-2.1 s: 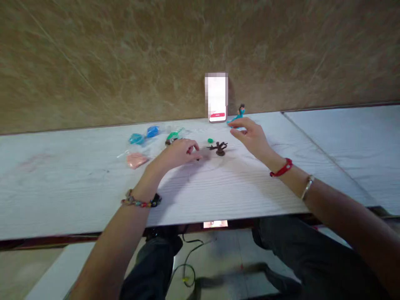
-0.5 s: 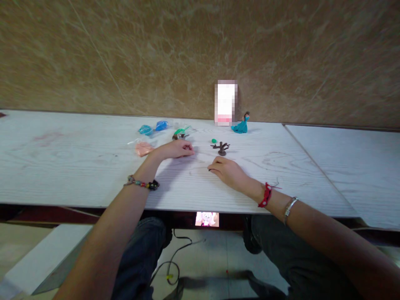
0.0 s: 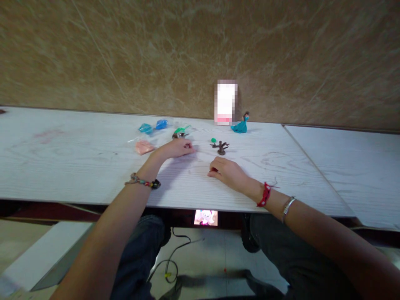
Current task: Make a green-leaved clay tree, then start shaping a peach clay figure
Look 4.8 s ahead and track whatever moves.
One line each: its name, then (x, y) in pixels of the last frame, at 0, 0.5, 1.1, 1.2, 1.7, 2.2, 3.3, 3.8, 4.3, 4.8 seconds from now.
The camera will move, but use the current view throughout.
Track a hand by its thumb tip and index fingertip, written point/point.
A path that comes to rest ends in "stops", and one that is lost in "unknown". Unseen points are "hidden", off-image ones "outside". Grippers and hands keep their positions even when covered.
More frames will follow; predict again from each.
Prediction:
left hand: (195, 152)/(191, 154) (175, 124)/(175, 128) (178, 143)/(180, 139) (178, 142)/(180, 140) (179, 140)/(178, 141) (178, 141)/(177, 141) (217, 153)/(216, 134) (221, 151)/(219, 133) (223, 152)/(218, 128) (222, 152)/(219, 130)
right hand: (208, 174)/(211, 173) (214, 125)/(214, 128) (182, 135)/(183, 132) (180, 133)/(182, 134) (177, 138)/(181, 139) (183, 138)/(183, 138) (221, 145)/(217, 135) (223, 143)/(219, 136) (223, 145)/(217, 134) (223, 145)/(220, 130)

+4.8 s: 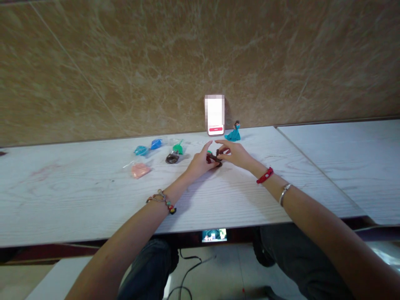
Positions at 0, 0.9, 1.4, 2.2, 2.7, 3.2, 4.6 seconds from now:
green clay lump: (209, 153) (209, 153) (209, 153) (209, 153) (200, 135) (231, 154) (225, 170)
left hand: (219, 164)/(213, 142) (150, 144)/(150, 137) (141, 154)/(139, 149) (164, 148)/(166, 145) (174, 147)/(176, 143) (192, 154)/(195, 152) (224, 168)/(225, 172)
right hand: (218, 157)/(213, 142) (196, 128)/(191, 122) unknown

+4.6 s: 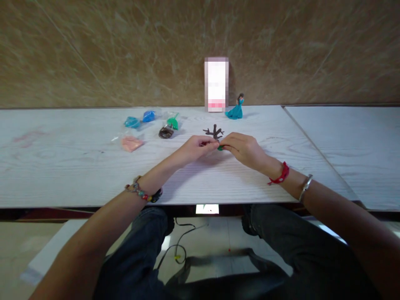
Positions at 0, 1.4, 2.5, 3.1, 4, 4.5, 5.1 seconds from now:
green clay lump: (221, 148) (218, 147) (200, 148) (201, 148) (215, 147) (208, 149) (204, 148)
left hand: (220, 145)/(221, 150) (219, 148)/(214, 155) (202, 142)/(197, 139) (205, 143)/(202, 144) (216, 146)/(215, 151) (212, 152)/(207, 152) (211, 151)/(205, 148)
right hand: (222, 146)/(216, 148) (219, 149)/(219, 150) (224, 144)/(225, 143) (224, 149)/(221, 146) (223, 145)/(222, 148) (224, 141)/(226, 147) (225, 142)/(228, 147)

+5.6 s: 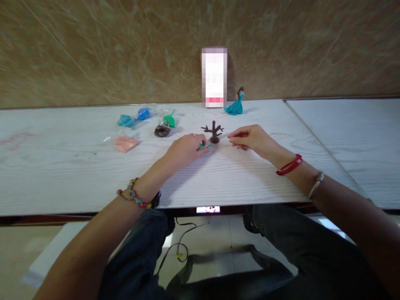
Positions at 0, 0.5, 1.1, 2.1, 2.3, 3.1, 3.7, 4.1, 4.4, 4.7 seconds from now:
small green clay leaf: (229, 138) (230, 133) (230, 131) (225, 132) (226, 131) (227, 133) (228, 132) (224, 132) (227, 131) (229, 138)
left hand: (210, 149)/(204, 147) (208, 142)/(204, 142) (209, 145)/(210, 143) (212, 149)/(214, 146) (212, 149)/(213, 146) (212, 148)/(213, 146) (211, 148)/(212, 145) (212, 149)/(213, 146) stops
right hand: (227, 140)/(228, 140) (229, 133)/(229, 136) (229, 134)/(229, 131) (223, 133)/(226, 134) (226, 133)/(225, 133) (224, 134)/(225, 134) (228, 130)/(226, 134) (227, 134)/(223, 131) (228, 132)/(225, 133) (233, 140)/(228, 142)

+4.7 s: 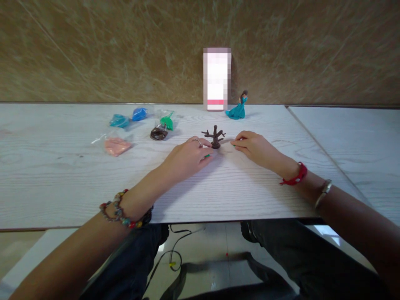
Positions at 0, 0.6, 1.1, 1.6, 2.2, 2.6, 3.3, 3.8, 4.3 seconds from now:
small green clay leaf: (231, 143) (233, 143) (232, 142) (227, 139) (225, 136) (224, 136) (223, 138) stops
left hand: (213, 157)/(213, 155) (210, 156)/(212, 153) (211, 156)/(212, 152) (214, 158)/(215, 152) (214, 158)/(217, 151) (215, 158)/(219, 150) (215, 158)/(219, 149) (218, 158)/(221, 145) (219, 159)/(219, 144)
right hand: (235, 146)/(229, 148) (235, 147)/(231, 149) (234, 147)/(230, 149) (229, 140)/(225, 138) (227, 139)/(222, 131) (225, 140)/(222, 130) (224, 139)/(220, 131) (225, 140)/(221, 138) (225, 140)/(221, 140)

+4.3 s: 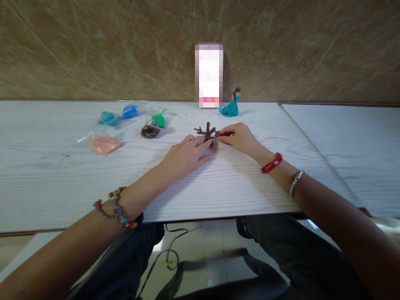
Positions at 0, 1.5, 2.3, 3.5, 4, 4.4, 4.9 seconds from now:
left hand: (212, 157)/(213, 141) (196, 152)/(192, 149) (194, 151)/(190, 150) (193, 150)/(190, 146) stops
right hand: (218, 138)/(214, 138) (212, 150)/(204, 148) (210, 156)/(204, 157) (230, 136)/(230, 138) (228, 141)/(227, 142) stops

